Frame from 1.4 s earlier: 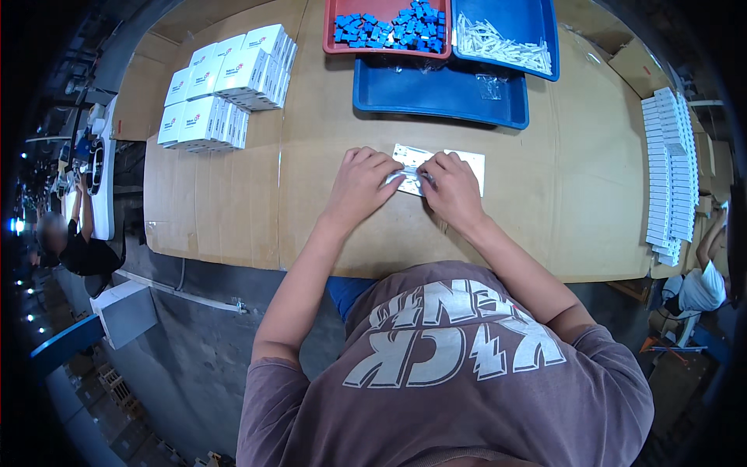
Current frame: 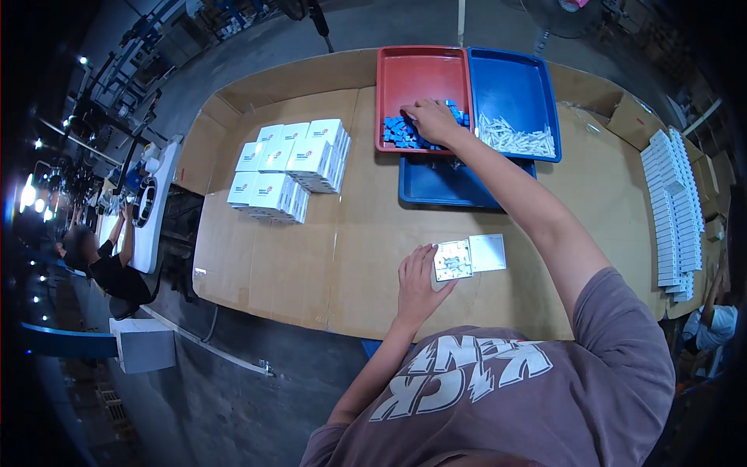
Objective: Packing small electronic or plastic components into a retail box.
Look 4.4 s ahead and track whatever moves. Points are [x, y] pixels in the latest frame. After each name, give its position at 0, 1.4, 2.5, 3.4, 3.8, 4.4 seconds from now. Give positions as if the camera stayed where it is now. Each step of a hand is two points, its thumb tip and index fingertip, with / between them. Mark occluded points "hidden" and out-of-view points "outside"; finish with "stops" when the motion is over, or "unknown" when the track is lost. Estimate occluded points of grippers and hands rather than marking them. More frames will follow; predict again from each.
white lid with logo: [488, 252] [488, 252] [488, 252] [488, 256] [493, 250] [497, 237]
small blue connector: hidden [458, 198] [441, 250] [437, 235] [435, 240] [464, 278]
left hand: [454, 280]/[435, 249] [453, 279]/[432, 246] [452, 282]/[431, 243] [451, 278]/[430, 244] [447, 273]/[420, 239] [416, 249]/[455, 244]
right hand: [414, 118]/[405, 112] [458, 209]/[459, 193] [446, 259]/[441, 246] [503, 262]/[499, 259] [494, 264]/[505, 232] [517, 220]/[485, 209]

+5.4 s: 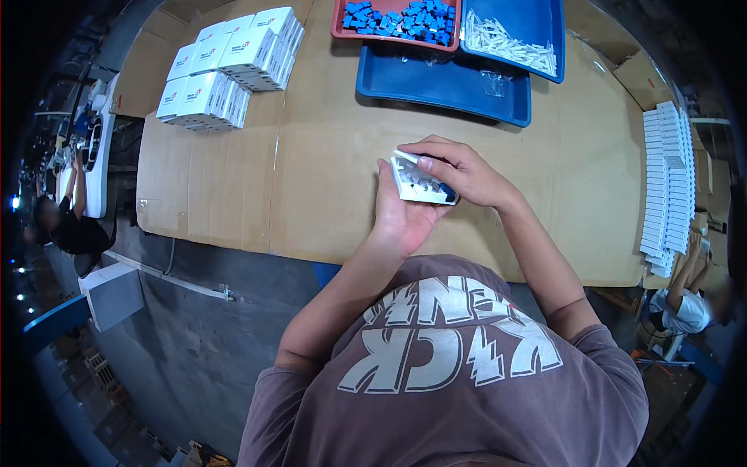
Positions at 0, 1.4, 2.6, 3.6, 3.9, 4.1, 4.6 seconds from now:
white plastic box base: [421, 183] [432, 184] [430, 171] [428, 177] [442, 187] [447, 205] [456, 215]
white lid with logo: [420, 161] [419, 164] [441, 169] [466, 220] [477, 273] [474, 299] [479, 305]
left hand: [380, 160]/[428, 150] [394, 156]/[432, 155] [434, 178]/[434, 155] [437, 207]/[436, 166] [434, 214]/[407, 154] [455, 237]/[448, 193] [460, 249]/[452, 215]
right hand: [420, 165]/[403, 155] [426, 160]/[408, 161] [459, 163]/[447, 145] [457, 213]/[448, 173] [458, 224]/[460, 190] [454, 242]/[460, 206] [462, 250]/[471, 215]

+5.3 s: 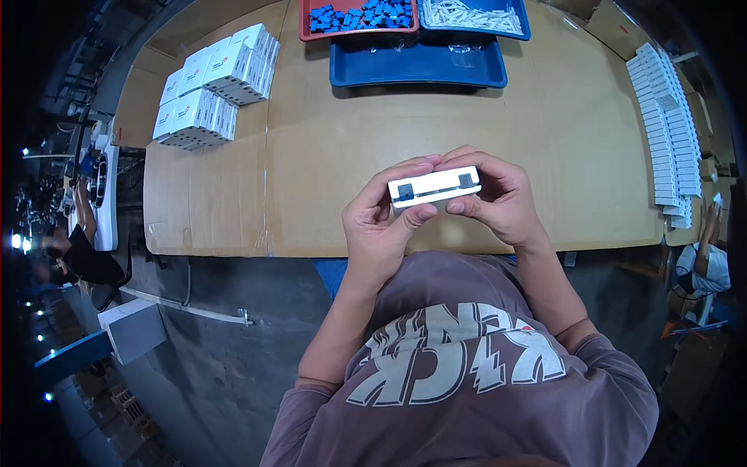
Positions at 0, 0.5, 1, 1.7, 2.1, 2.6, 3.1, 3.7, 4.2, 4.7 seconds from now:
white plastic box base: [434, 183] [435, 191] [439, 191] [435, 189] [440, 181] [424, 196] [434, 203] [432, 181] [437, 174] [469, 234]
white lid with logo: [437, 197] [437, 206] [442, 205] [437, 203] [441, 197] [434, 206] [446, 220] [457, 187] [456, 176] [477, 239]
left hand: [439, 208]/[425, 164] [441, 219]/[427, 177] [435, 219]/[420, 175] [428, 211]/[417, 179] [436, 208]/[421, 169] [439, 215]/[418, 178] [438, 217]/[425, 189] [403, 182]/[424, 171] [402, 188]/[425, 178] [462, 259]/[449, 225]
right hand: [447, 213]/[440, 170] [446, 218]/[442, 177] [451, 215]/[446, 174] [445, 215]/[441, 176] [452, 201]/[447, 170] [447, 209]/[437, 167] [459, 213]/[454, 182] [488, 175]/[483, 135] [477, 192]/[464, 164] [449, 277]/[490, 184]

